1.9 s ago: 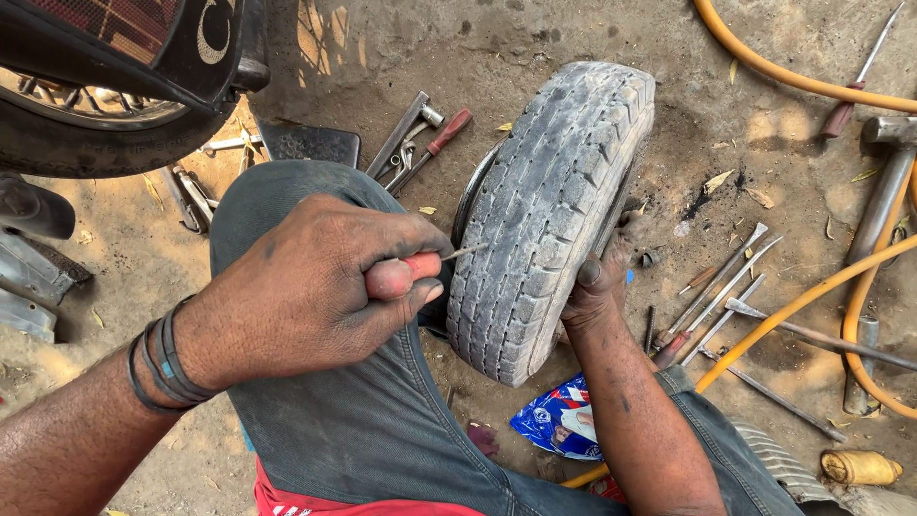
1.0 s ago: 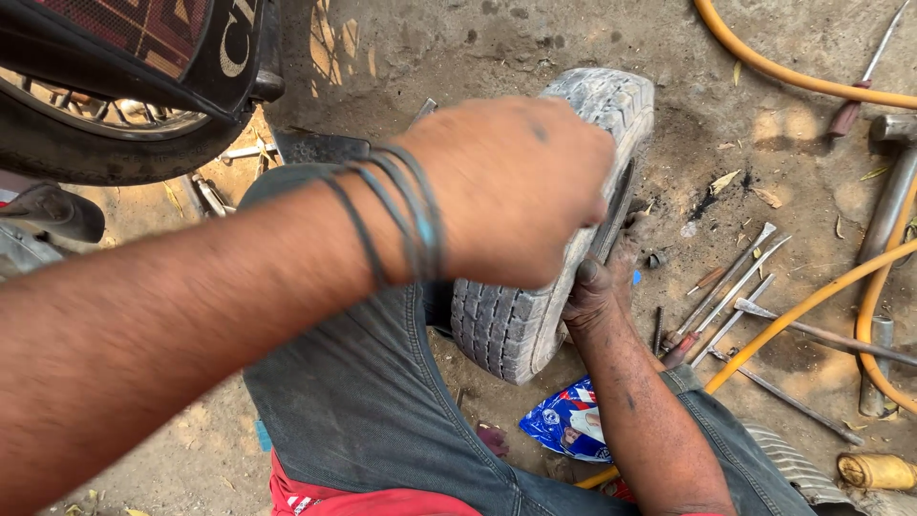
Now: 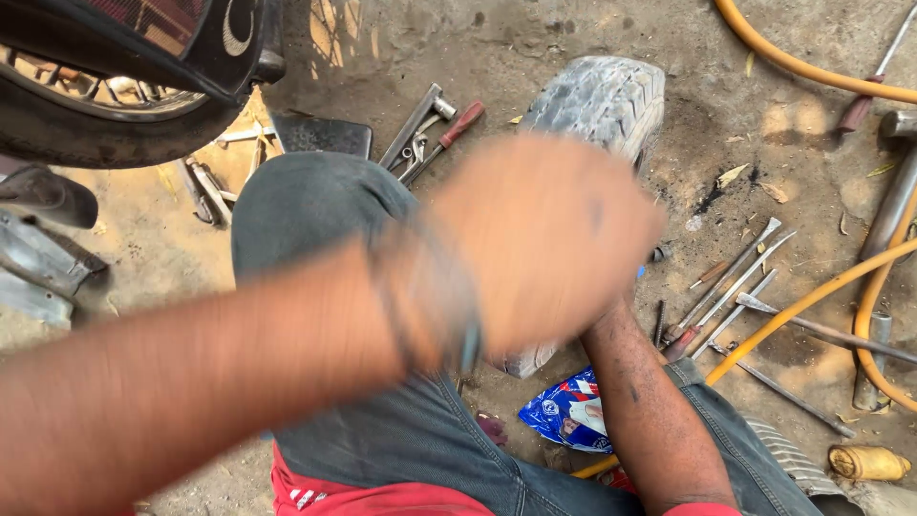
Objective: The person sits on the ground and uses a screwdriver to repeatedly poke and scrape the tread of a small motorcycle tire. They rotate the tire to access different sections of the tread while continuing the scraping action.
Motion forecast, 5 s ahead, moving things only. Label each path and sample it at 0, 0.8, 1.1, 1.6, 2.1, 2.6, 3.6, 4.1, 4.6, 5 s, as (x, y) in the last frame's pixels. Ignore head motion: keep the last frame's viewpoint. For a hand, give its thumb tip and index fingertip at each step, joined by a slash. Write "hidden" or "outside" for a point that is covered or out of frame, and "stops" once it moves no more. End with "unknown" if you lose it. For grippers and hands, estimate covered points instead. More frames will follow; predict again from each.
small worn gray tire on a metal rim: (580, 129) (539, 234) (556, 212) (561, 213) (627, 188) (637, 151) (672, 145) (713, 131) (684, 135) (691, 155)
red-handled screwdriver-like tire reamer: (551, 166) (535, 206) (457, 251) (454, 239) (537, 208) (514, 156) (576, 260) (596, 283) (601, 222) (626, 333)
left hand: (595, 253)/(607, 227) (554, 208)/(552, 192) (467, 272)/(451, 245) (461, 265)/(465, 226) (548, 241)/(554, 171) (533, 198)/(526, 129) (552, 285)/(573, 240) (590, 272)/(638, 207) (605, 242)/(618, 181) (632, 337)/(644, 307)
right hand: (596, 252)/(573, 190) (599, 259)/(577, 205) (591, 257)/(561, 204) (623, 251)/(573, 186) (726, 196)/(647, 127) (668, 211)/(617, 134) (731, 207)/(680, 136) (774, 185)/(732, 119) (741, 185)/(696, 124) (784, 201)/(737, 129)

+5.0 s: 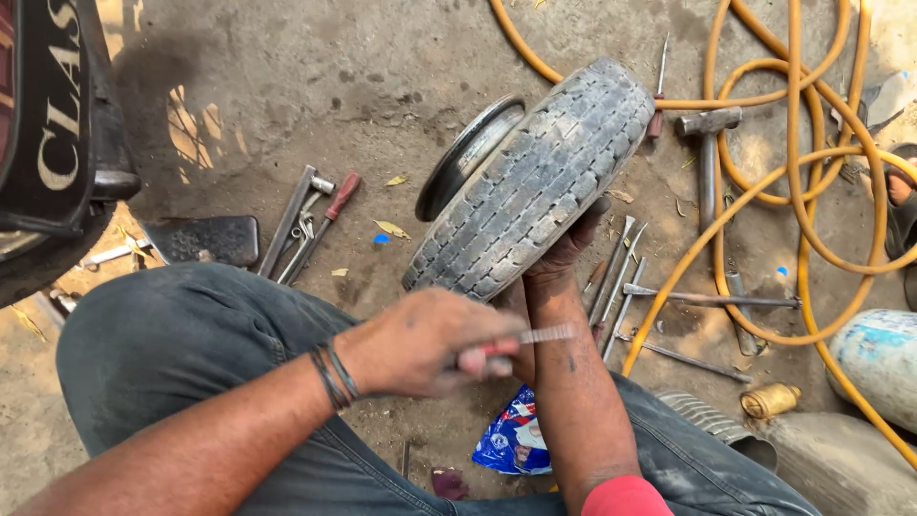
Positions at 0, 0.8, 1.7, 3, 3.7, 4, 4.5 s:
small worn gray tire on a metal rim: (532, 182) (531, 193) (409, 233) (521, 182) (500, 202) (488, 185) (488, 179)
red-handled screwdriver-like tire reamer: (500, 347) (436, 246) (299, 398) (420, 233) (386, 141) (365, 103) (375, 87)
left hand: (505, 350)/(509, 320) (453, 272)/(449, 226) (304, 412)/(290, 385) (434, 254)/(418, 237) (405, 167)/(417, 171) (394, 117)/(391, 103) (392, 114)/(388, 82)
right hand: (606, 204)/(561, 154) (589, 215)/(547, 166) (414, 307)/(366, 279) (581, 213)/(534, 157) (554, 209)/(502, 162) (518, 207)/(465, 178) (536, 200)/(486, 165)

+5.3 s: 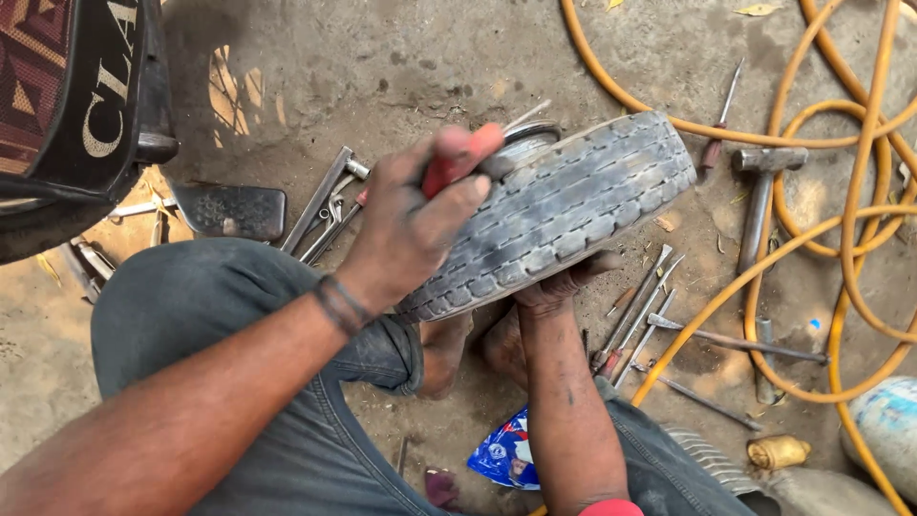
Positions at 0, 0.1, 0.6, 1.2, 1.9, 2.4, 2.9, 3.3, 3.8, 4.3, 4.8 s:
small worn gray tire on a metal rim: (552, 214) (552, 226) (528, 225) (524, 226) (501, 222) (503, 225) (496, 213) (573, 207) (597, 198) (553, 182) (534, 184)
red-handled screwdriver-like tire reamer: (483, 142) (465, 189) (402, 425) (433, 377) (392, 360) (432, 357) (440, 370) (525, 266) (515, 129) (485, 80) (488, 50)
left hand: (483, 188)/(492, 150) (457, 240)/(464, 198) (411, 450)/(405, 388) (443, 420)/(439, 348) (393, 390)/(388, 352) (415, 401)/(407, 361) (442, 366)/(418, 346) (517, 310)/(524, 265) (544, 164)/(544, 150) (516, 84)/(498, 103) (509, 75)/(503, 58)
right hand: (599, 244)/(554, 183) (597, 245)/(549, 186) (603, 245)/(542, 183) (595, 252)/(535, 192) (561, 248)/(494, 202) (551, 276)/(483, 215) (545, 257)/(487, 209) (627, 244)/(582, 175) (686, 209)/(652, 142) (605, 228)/(570, 180) (505, 232)/(484, 193)

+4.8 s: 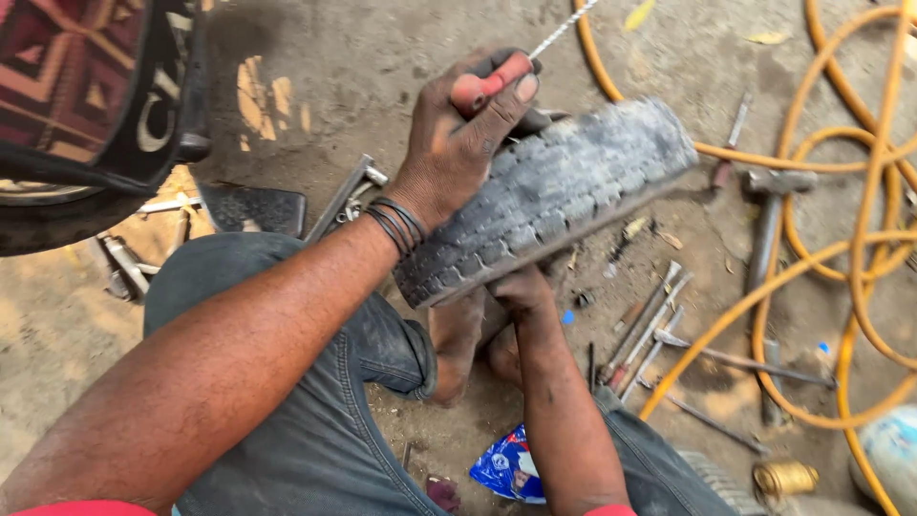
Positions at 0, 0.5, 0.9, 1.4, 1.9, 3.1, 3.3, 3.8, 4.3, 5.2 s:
small worn gray tire on a metal rim: (549, 198) (540, 186) (544, 193) (542, 194) (542, 194) (544, 204) (541, 207) (567, 247) (540, 261) (456, 267)
red-handled screwdriver-like tire reamer: (512, 69) (505, 50) (530, 59) (518, 58) (518, 55) (528, 99) (520, 109) (510, 212) (385, 409) (335, 401)
left hand: (532, 92)/(525, 76) (525, 73)/(522, 48) (543, 87)/(537, 55) (534, 85)/(521, 88) (530, 89)/(509, 89) (532, 124)/(513, 105) (526, 135)/(507, 109) (512, 252)/(507, 214) (395, 439)/(405, 373) (349, 425)/(345, 383)
right hand: (517, 244)/(497, 205) (512, 231)/(479, 193) (504, 223)/(476, 198) (541, 223)/(502, 182) (585, 238)/(537, 184) (621, 250)/(578, 180) (599, 257)/(554, 189) (655, 254)/(588, 192) (630, 271)/(548, 197) (534, 296)/(461, 270)

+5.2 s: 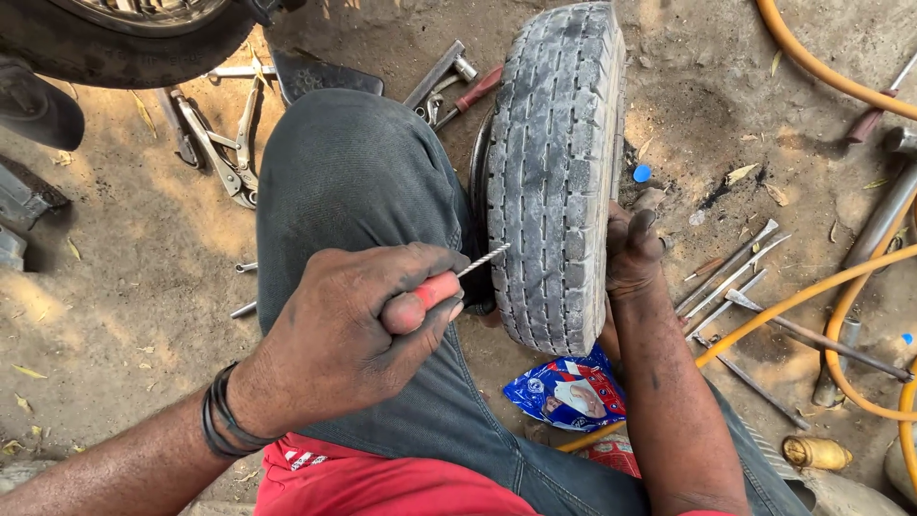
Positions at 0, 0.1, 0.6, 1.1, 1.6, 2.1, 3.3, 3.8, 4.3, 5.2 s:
small worn gray tire on a metal rim: (556, 179) (555, 179) (553, 180) (546, 177) (543, 177) (544, 176) (681, 168) (668, 169) (679, 168) (687, 135)
red-handled screwdriver-like tire reamer: (440, 288) (441, 289) (442, 282) (441, 268) (433, 279) (435, 281) (599, 187) (598, 180) (605, 178) (612, 82)
left hand: (452, 315)/(452, 272) (453, 316)/(453, 273) (453, 308)/(454, 273) (454, 286)/(457, 245) (416, 308)/(452, 252) (425, 311)/(453, 255) (605, 230)/(624, 154) (617, 231)/(620, 142) (625, 231)/(624, 139) (662, 105)/(612, 93)
right hand: (654, 219)/(551, 186) (654, 218)/(553, 187) (650, 218)/(555, 196) (626, 220)/(520, 179) (596, 228)/(514, 184) (595, 229)/(520, 183) (752, 184)/(702, 122) (734, 192)/(698, 130) (725, 185)/(670, 118) (722, 207)/(657, 137)

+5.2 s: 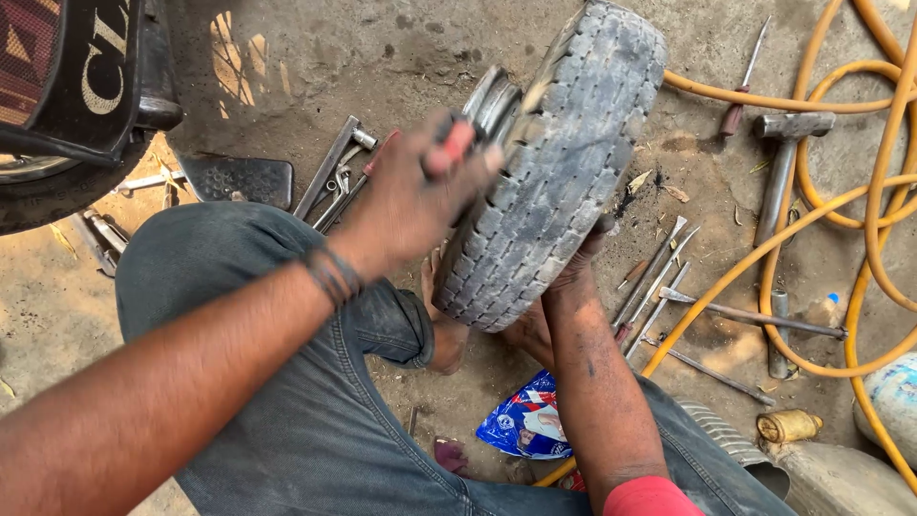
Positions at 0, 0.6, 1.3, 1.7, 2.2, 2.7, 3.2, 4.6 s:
small worn gray tire on a metal rim: (552, 166) (530, 164) (531, 159) (521, 151) (523, 154) (555, 156) (570, 163) (612, 169)
red-handled screwdriver-like tire reamer: (458, 139) (458, 27) (493, 23) (491, 7) (496, 11) (524, 8) (535, 40) (520, 173)
left hand: (501, 152)/(467, 146) (512, 41)/(469, 56) (532, 50)/(494, 26) (523, 35)/outside (534, 37)/outside (551, 58)/outside (564, 79)/(549, 0) (533, 204)/(546, 157)
right hand: (605, 221)/(543, 166) (585, 212)/(527, 169) (579, 186)/(523, 145) (584, 190)/(526, 139) (584, 188)/(529, 142) (620, 198)/(566, 139) (613, 196)/(560, 137) (673, 213)/(643, 132)

